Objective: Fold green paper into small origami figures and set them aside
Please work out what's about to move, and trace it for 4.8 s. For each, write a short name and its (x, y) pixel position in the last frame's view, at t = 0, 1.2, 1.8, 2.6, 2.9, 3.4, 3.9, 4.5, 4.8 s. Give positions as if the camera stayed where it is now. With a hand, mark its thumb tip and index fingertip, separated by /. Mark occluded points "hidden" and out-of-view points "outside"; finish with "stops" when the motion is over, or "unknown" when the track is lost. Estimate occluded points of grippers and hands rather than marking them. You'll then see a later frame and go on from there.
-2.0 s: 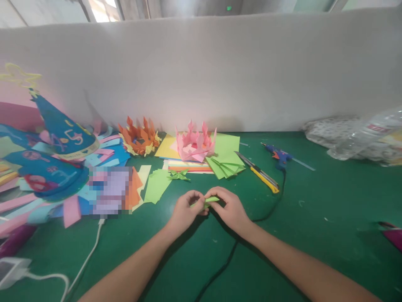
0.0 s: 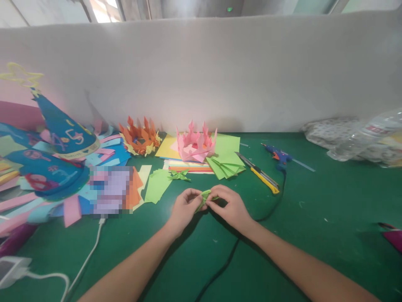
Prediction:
green origami figure: (205, 197) (204, 196) (201, 194) (196, 194) (197, 192) (203, 194) (200, 196) (201, 197) (200, 199)
right hand: (209, 200)/(208, 204) (209, 201)/(205, 203) (215, 199)/(203, 196) (217, 204)/(199, 195) (216, 203)/(199, 195) (214, 199)/(209, 187) (210, 199)/(206, 197) stops

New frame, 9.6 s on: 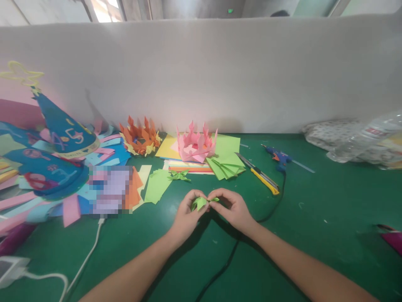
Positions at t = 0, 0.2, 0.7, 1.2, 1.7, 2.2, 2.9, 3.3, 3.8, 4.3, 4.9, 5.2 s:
right hand: (210, 202)/(209, 201) (211, 202)/(210, 202) (211, 200)/(217, 203) (212, 196)/(215, 202) (213, 194)/(217, 205) (214, 189)/(217, 205) (210, 194)/(214, 202) (211, 192)/(217, 204) (207, 204)/(200, 197) (211, 199)/(208, 201) (211, 197)/(214, 196) (211, 196)/(214, 195)

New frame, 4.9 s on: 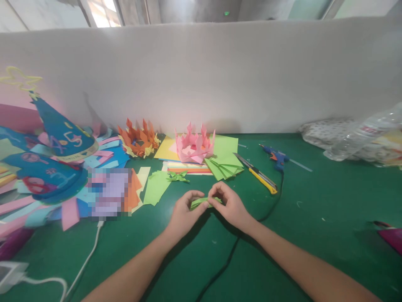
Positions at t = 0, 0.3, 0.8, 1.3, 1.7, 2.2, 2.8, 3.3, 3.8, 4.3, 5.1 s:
left hand: (207, 202)/(203, 196) (206, 199)/(204, 200) (208, 201)/(202, 199) (202, 196)/(201, 197) (202, 194)/(200, 194) (205, 197)/(201, 193) stops
right hand: (210, 198)/(213, 196) (210, 197)/(212, 196) (210, 198)/(214, 198) (210, 195)/(208, 188) (210, 197)/(210, 194) (209, 196)/(211, 196) (209, 197)/(208, 200) (208, 199)/(207, 202) (208, 198)/(207, 201) (209, 197)/(208, 200) (208, 197)/(208, 196)

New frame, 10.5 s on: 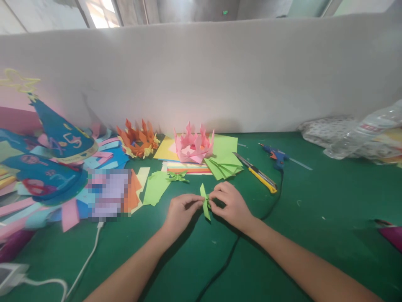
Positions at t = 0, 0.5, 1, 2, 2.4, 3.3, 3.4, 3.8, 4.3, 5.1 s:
green origami figure: (205, 201) (204, 202) (202, 206) (203, 208) (203, 207) (203, 207) (204, 207) (201, 208) (199, 210) (195, 191)
green origami figure: (177, 178) (177, 178) (177, 178) (177, 178) (177, 178) (177, 178) (177, 178) (177, 178) (178, 175) (177, 167)
left hand: (202, 202)/(206, 201) (202, 203)/(203, 199) (198, 205)/(202, 208) (199, 209)/(200, 208) (198, 206)/(198, 208) (200, 206)/(203, 210) (200, 205)/(203, 208) (182, 186)/(185, 186) (186, 177)/(175, 173) (174, 165)/(177, 167)
right hand: (211, 200)/(210, 202) (210, 201)/(210, 204) (209, 205)/(209, 208) (209, 206)/(209, 209) (208, 206)/(208, 209) (204, 205)/(206, 210) (205, 203)/(205, 208) (206, 202)/(206, 206) (205, 205)/(205, 210) (201, 188)/(202, 192)

